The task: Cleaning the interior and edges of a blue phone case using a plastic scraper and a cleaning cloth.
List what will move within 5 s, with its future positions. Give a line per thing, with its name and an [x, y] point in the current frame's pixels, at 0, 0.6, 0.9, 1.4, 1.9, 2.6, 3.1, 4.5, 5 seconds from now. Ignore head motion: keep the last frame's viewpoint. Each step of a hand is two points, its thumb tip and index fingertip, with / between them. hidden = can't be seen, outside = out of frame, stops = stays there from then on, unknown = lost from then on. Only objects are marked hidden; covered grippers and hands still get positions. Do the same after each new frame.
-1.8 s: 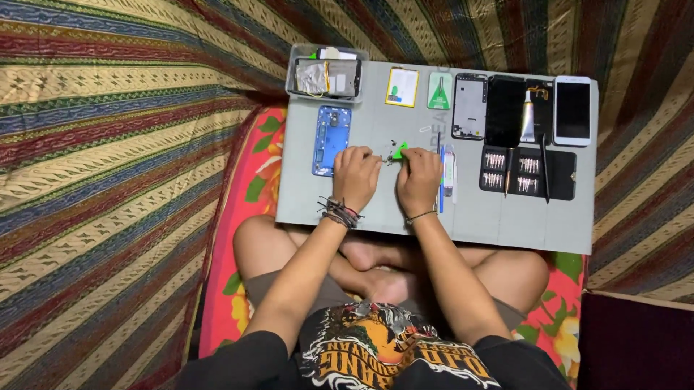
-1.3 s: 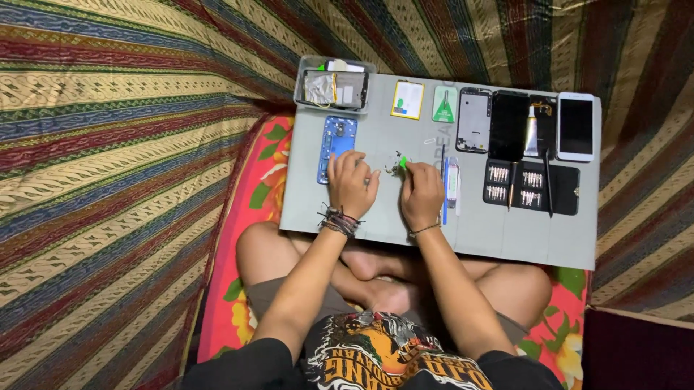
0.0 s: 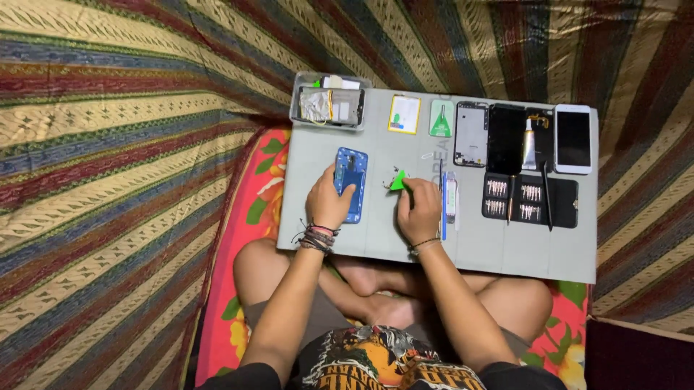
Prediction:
green plastic scraper: [399, 182] [391, 186] [390, 202] [398, 179] [403, 190] [406, 182] [425, 191] [393, 220] [391, 219]
left hand: [354, 187]/[335, 166] [351, 183]/[346, 169] [349, 181]/[347, 169] [342, 176]/[341, 165] [342, 176]/[343, 166] [352, 184]/[352, 173] [353, 186]/[352, 172] [341, 182]/[342, 172] [331, 180]/[332, 172]
right hand: [405, 188]/[401, 181] [395, 194]/[391, 187] [401, 213]/[390, 199] [404, 188]/[398, 174] [408, 199]/[407, 189] [411, 194]/[408, 186] [435, 201]/[430, 193] [398, 225]/[389, 212] [385, 218]/[384, 212]

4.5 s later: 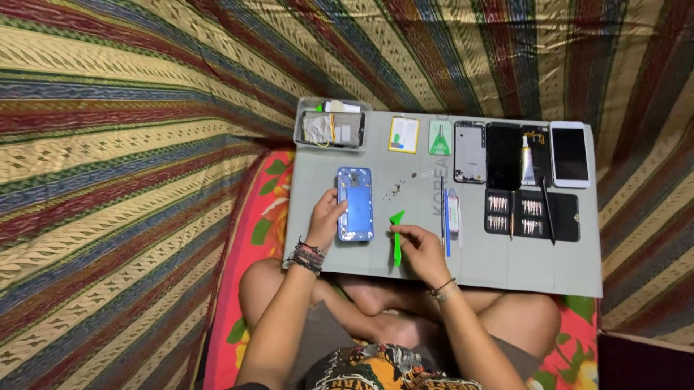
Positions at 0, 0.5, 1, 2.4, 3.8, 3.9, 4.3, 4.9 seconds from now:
blue phone case: [355, 204] [344, 202] [343, 201] [333, 195] [342, 199] stops
green plastic scraper: [397, 237] [396, 236] [380, 221] [382, 187] [385, 186] [378, 197] [401, 200] [406, 212]
pile of small dark debris: [394, 190] [394, 190] [394, 190] [400, 177] [412, 175] stops
left hand: [346, 201]/[347, 191] [336, 199]/[337, 191] [334, 198]/[333, 189] [320, 194]/[322, 187] [332, 197]/[332, 190] stops
right hand: [403, 243]/[394, 230] [389, 236]/[389, 230] [372, 220]/[375, 213] [388, 190]/[383, 182] [392, 189]/[389, 179] [383, 201]/[379, 190] [396, 199]/[396, 191] [399, 212]/[399, 202]

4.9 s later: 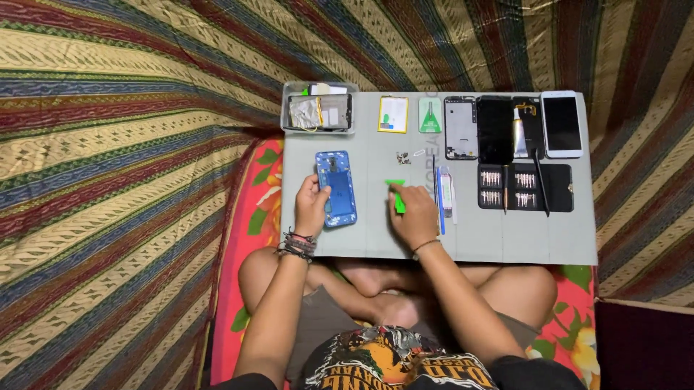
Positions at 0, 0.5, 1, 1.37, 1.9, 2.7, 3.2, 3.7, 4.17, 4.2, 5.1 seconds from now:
blue phone case: [336, 188] [350, 194] [351, 183] [360, 184] [365, 180] stops
green plastic scraper: [398, 196] [397, 194] [386, 197] [384, 204] [371, 209] [374, 192] [376, 200] [376, 193] [374, 194] [375, 193] [362, 197]
left hand: [327, 187]/[326, 177] [342, 192]/[335, 175] [365, 213]/[343, 179] [358, 208]/[351, 178] [354, 199]/[342, 171] [352, 202]/[342, 172] [350, 203]/[341, 173] [350, 202]/[343, 173] [350, 203]/[343, 173] [350, 203]/[342, 173] [345, 205]/[340, 175]
right hand: [391, 196]/[390, 186] [388, 193]/[389, 182] [380, 194]/[376, 187] [374, 208]/[373, 195] [368, 212]/[361, 202] [371, 195]/[365, 186] [372, 201]/[366, 192] [374, 196]/[367, 188] [372, 196]/[366, 187] [372, 197]/[366, 187] [362, 201]/[356, 189]

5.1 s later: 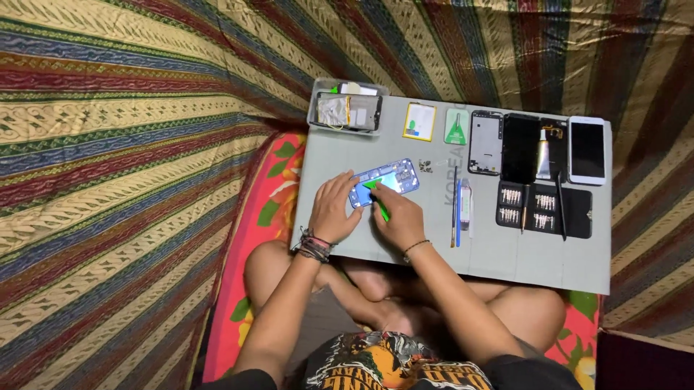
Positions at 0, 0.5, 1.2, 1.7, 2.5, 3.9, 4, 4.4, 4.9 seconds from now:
green plastic scraper: [378, 202] [372, 207] [375, 210] [381, 206] [389, 206] [394, 201] stops
left hand: [360, 208]/[359, 178] [359, 208]/[358, 177] [358, 210]/[358, 182] [365, 209]/[360, 179] [367, 209]/[363, 183] [372, 213]/[366, 183] stops
right hand: [378, 206]/[372, 193] [372, 210]/[364, 197] [375, 217]/[376, 205] [374, 206]/[374, 198] [383, 205]/[383, 198] stops

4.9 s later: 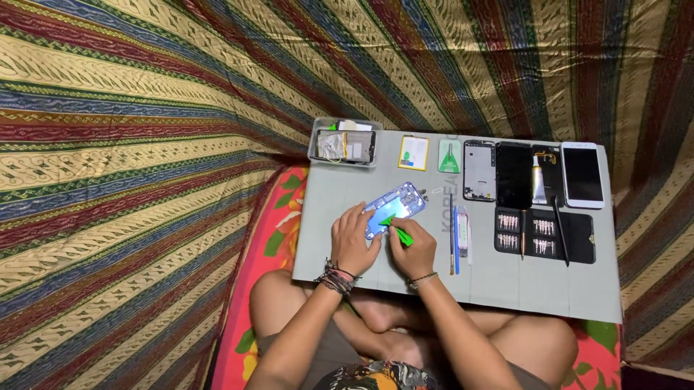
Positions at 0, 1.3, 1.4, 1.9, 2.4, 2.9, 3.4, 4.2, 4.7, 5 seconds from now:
left hand: [379, 236]/[373, 211] [377, 238]/[371, 212] [379, 240]/[372, 212] [387, 248]/[374, 211] stops
right hand: [391, 226]/[389, 224] [383, 229]/[381, 226] [384, 227]/[384, 223] [389, 223]/[387, 219] [395, 219]/[392, 212] [392, 226]/[390, 221] [394, 221]/[393, 213] [392, 233]/[392, 217] [391, 230]/[394, 214] [392, 244]/[394, 228]

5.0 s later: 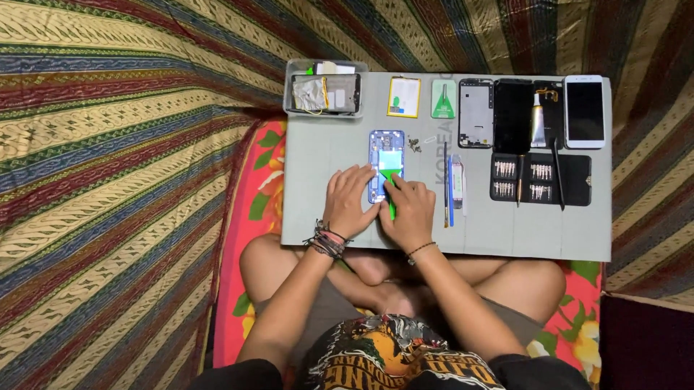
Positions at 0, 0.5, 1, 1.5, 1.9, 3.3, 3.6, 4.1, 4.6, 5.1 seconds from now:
green plastic scraper: [390, 194] [390, 174] [389, 175] [389, 179] [390, 185] [388, 167] [391, 191] [391, 202] [390, 202] [390, 193]
right hand: [384, 203]/[386, 185] [386, 181]/[385, 165] [384, 181]/[382, 167] [382, 186]/[382, 170] [385, 191]/[383, 177] [386, 181]/[381, 167] [388, 208]/[383, 194] [389, 215]/[383, 203] stops

